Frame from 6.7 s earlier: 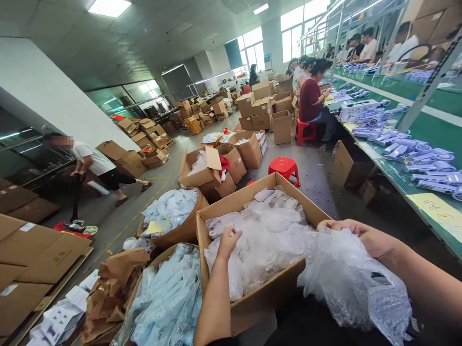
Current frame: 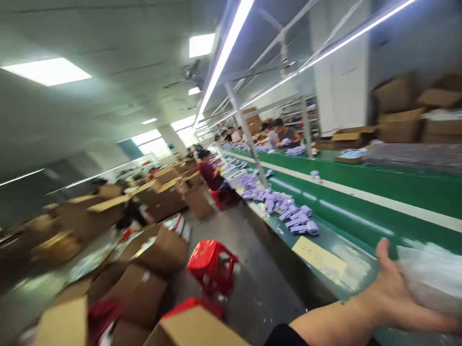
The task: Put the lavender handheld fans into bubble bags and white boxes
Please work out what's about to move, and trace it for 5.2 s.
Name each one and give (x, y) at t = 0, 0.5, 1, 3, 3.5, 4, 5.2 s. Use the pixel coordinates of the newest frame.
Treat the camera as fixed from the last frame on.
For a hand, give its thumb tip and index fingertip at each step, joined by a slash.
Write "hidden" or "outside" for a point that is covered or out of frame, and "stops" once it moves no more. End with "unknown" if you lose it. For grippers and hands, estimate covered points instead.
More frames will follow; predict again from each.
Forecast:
bunch of clear bubble bags: hidden hidden (421, 299) outside outside outside hidden

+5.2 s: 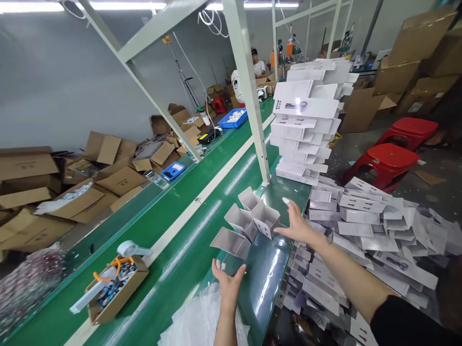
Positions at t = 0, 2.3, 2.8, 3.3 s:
open white fan box: (231, 243) (231, 231) (264, 253) (284, 220)
open white fan box: (265, 219) (265, 219) (281, 206) (282, 200)
open white fan box: (242, 222) (287, 174) (285, 189) (285, 189)
left hand: (242, 261)/(215, 257) (238, 243)/(226, 233) (249, 261)/(255, 237) (273, 220)/(284, 209)
right hand: (273, 229)/(277, 202) (300, 180)/(303, 180) (301, 211)/(305, 212) (319, 221)/(318, 221)

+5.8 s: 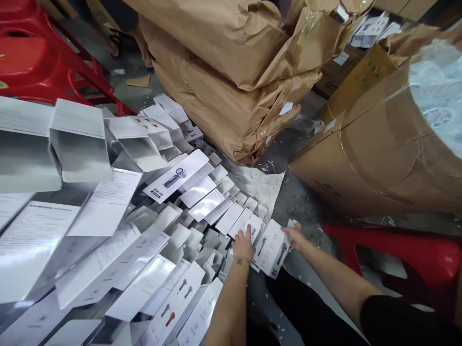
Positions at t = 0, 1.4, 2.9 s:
left hand: (253, 247)/(248, 225) (254, 246)/(258, 230) (238, 224)/(232, 216)
right hand: (281, 228)/(289, 220) (270, 225)/(273, 225) (267, 241)/(269, 243)

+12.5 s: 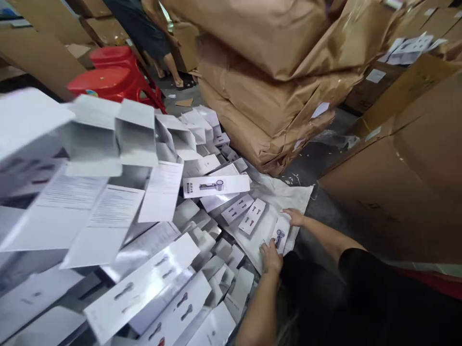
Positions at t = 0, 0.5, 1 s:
white box with fan picture: (279, 234) (266, 234) (275, 240)
left hand: (280, 257)/(273, 241) (263, 234)/(260, 236) (243, 212)/(236, 205)
right hand: (289, 222)/(282, 212) (267, 210)/(264, 203) (261, 214)/(263, 208)

